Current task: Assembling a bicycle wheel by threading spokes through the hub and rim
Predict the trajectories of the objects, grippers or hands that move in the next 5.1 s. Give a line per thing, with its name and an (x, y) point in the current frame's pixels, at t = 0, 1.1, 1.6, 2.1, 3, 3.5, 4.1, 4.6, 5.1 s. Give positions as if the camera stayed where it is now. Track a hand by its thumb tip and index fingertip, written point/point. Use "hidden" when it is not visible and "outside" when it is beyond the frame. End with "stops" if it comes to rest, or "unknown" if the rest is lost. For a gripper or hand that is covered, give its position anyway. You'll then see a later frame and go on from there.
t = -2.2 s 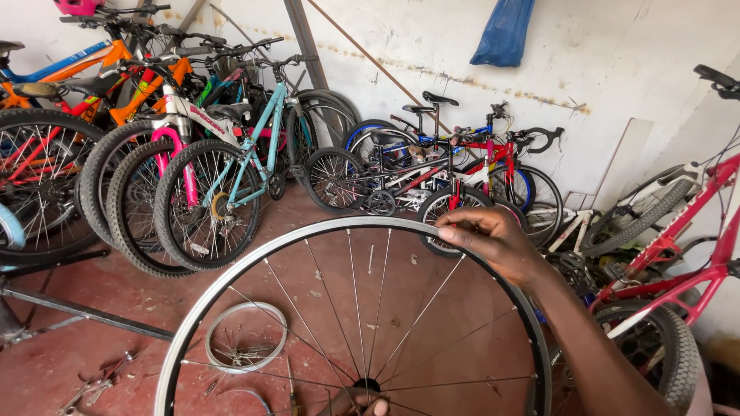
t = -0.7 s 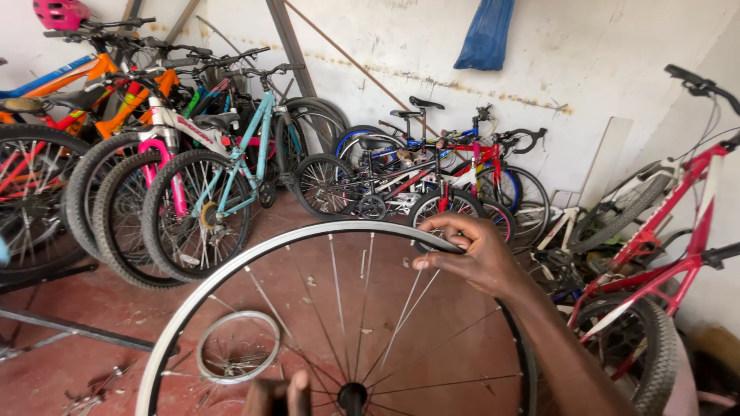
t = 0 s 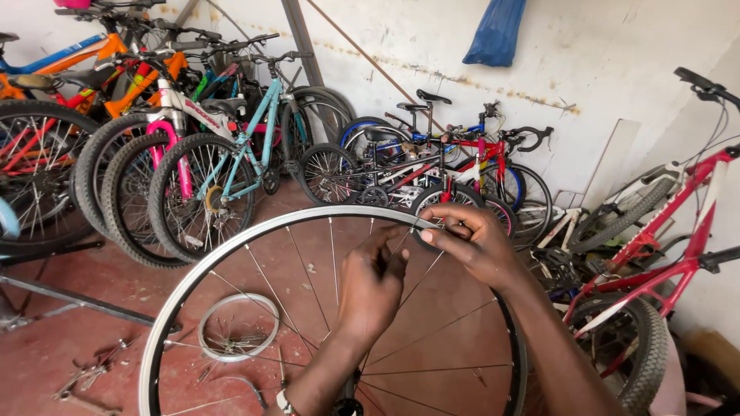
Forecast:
left hand: (403, 254)/(408, 235) (405, 256)/(411, 233) (408, 259)/(411, 235) (406, 256)/(409, 232) (405, 257)/(409, 234) (410, 232)/(409, 234) stops

